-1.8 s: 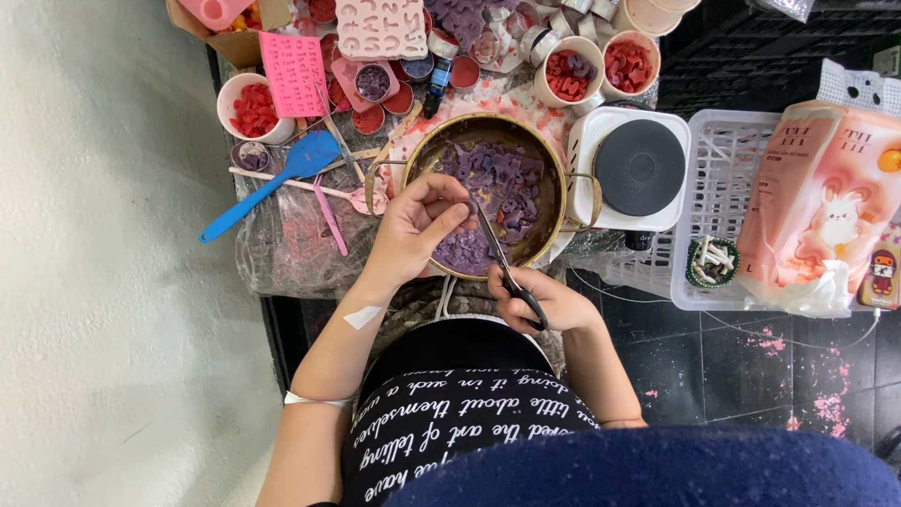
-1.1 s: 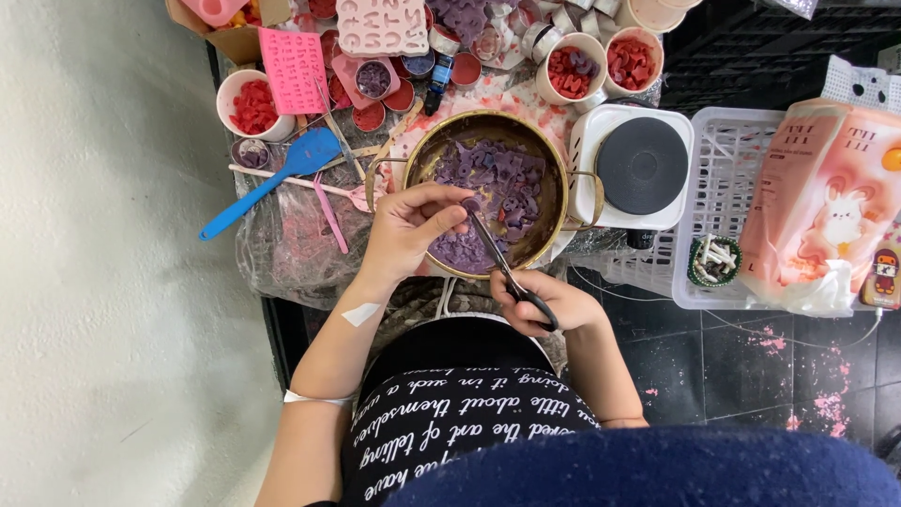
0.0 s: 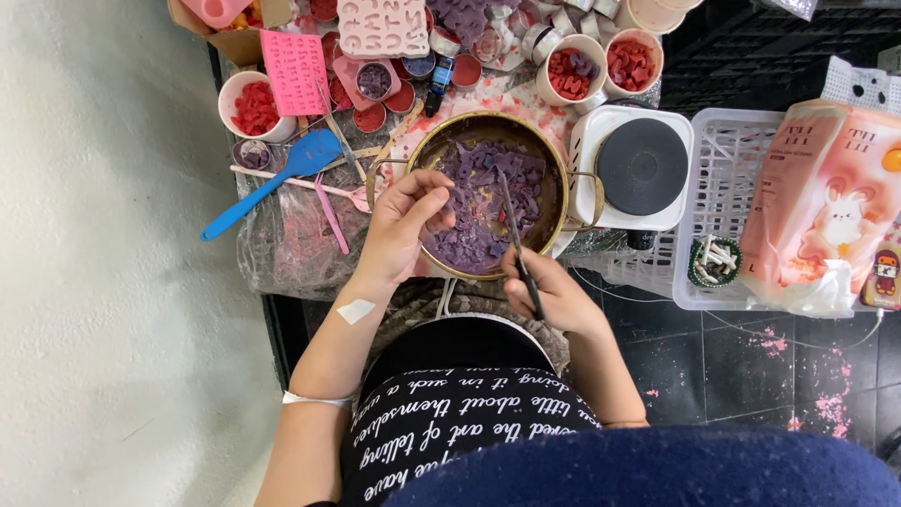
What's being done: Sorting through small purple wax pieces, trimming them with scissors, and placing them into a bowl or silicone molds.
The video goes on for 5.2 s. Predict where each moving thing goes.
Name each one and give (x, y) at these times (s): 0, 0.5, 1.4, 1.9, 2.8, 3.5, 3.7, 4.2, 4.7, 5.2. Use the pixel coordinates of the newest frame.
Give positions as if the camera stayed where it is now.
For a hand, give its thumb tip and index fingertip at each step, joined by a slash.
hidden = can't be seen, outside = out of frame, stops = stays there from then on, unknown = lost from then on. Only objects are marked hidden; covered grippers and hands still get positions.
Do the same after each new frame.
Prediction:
black-handled scissors: (517, 246) (499, 257) (506, 277) (508, 272) (514, 282) (516, 272) (515, 278) (510, 277) (514, 265) (507, 275)
small purple wax piece: (450, 189) (463, 196) (457, 197) (465, 211) (457, 208) (445, 195) (450, 198) (461, 214) (455, 203) (461, 207)
left hand: (439, 194)/(446, 186) (452, 201)/(462, 190) (445, 201)/(453, 189) (454, 213)/(461, 204) (445, 212)/(459, 199) (438, 206)/(443, 181) (442, 212)/(449, 187) (450, 222)/(460, 205) (443, 211)/(453, 194) (450, 216)/(461, 198)
right hand: (505, 285)/(515, 284) (483, 301)/(497, 271) (486, 307)/(508, 288) (495, 311)/(514, 291) (502, 313)/(510, 294) (505, 302)/(516, 289) (507, 311)/(517, 292) (518, 313)/(520, 306) (530, 297)/(528, 298) (515, 313)/(520, 303)

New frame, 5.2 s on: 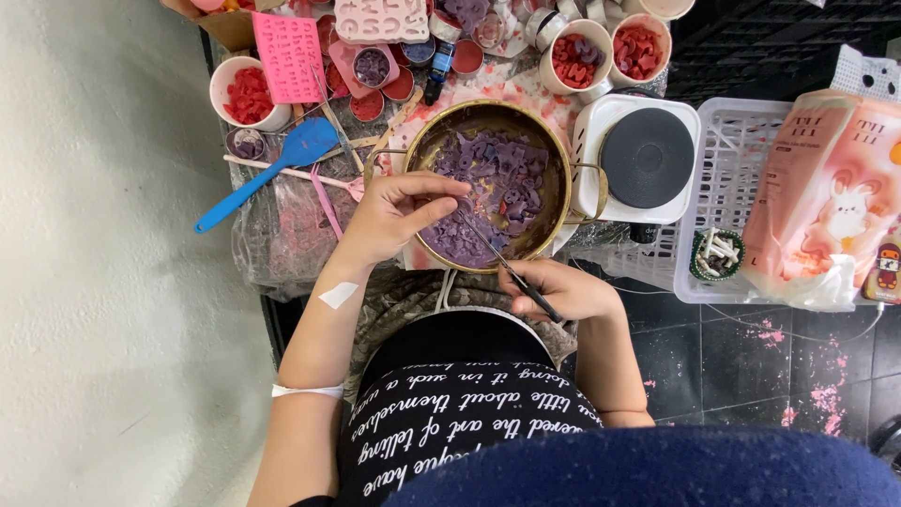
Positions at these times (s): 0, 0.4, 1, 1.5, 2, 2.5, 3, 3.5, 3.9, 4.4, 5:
black-handled scissors: (510, 269) (510, 273) (510, 271) (517, 217) (637, 45) (556, 122) (536, 174) (559, 162) (559, 166) (502, 224) (494, 229)
small purple wax piece: (463, 200) (462, 198) (461, 193) (484, 228) hidden hidden hidden hidden hidden hidden hidden
left hand: (452, 209)/(463, 191) (452, 206)/(463, 188) (451, 202)/(457, 185) (473, 238)/(482, 216) (473, 182)/(481, 158) (479, 177)/(471, 140) (468, 197)/(469, 186) (468, 224)/(467, 214) (476, 210)/(475, 183) (462, 193)/(457, 173) (475, 192)/(477, 185)
right hand: (517, 308)/(522, 298) (508, 306)/(517, 299) (501, 300)/(513, 292) (489, 241)/(490, 231) (621, 51)/(647, 32) (521, 149)/(539, 135) (485, 191)/(517, 176) (491, 201)/(523, 179) (489, 197)/(523, 179) (490, 274)/(488, 247) (482, 281)/(471, 250)

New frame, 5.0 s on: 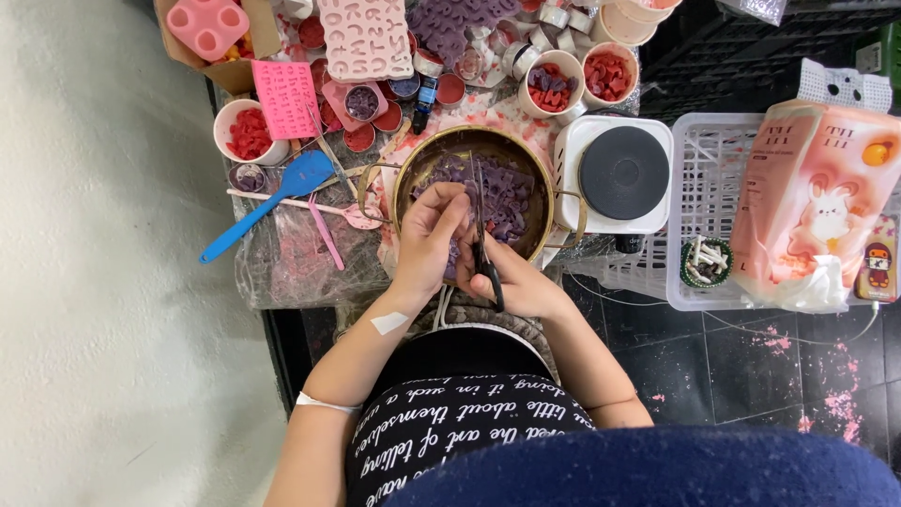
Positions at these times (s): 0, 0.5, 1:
small purple wax piece: (469, 193) (468, 189) (446, 182)
left hand: (462, 202)/(464, 196) (464, 200)/(465, 194) (441, 190)/(438, 181)
right hand: (472, 288)/(462, 259) (477, 283)/(463, 263) (478, 282)/(479, 269)

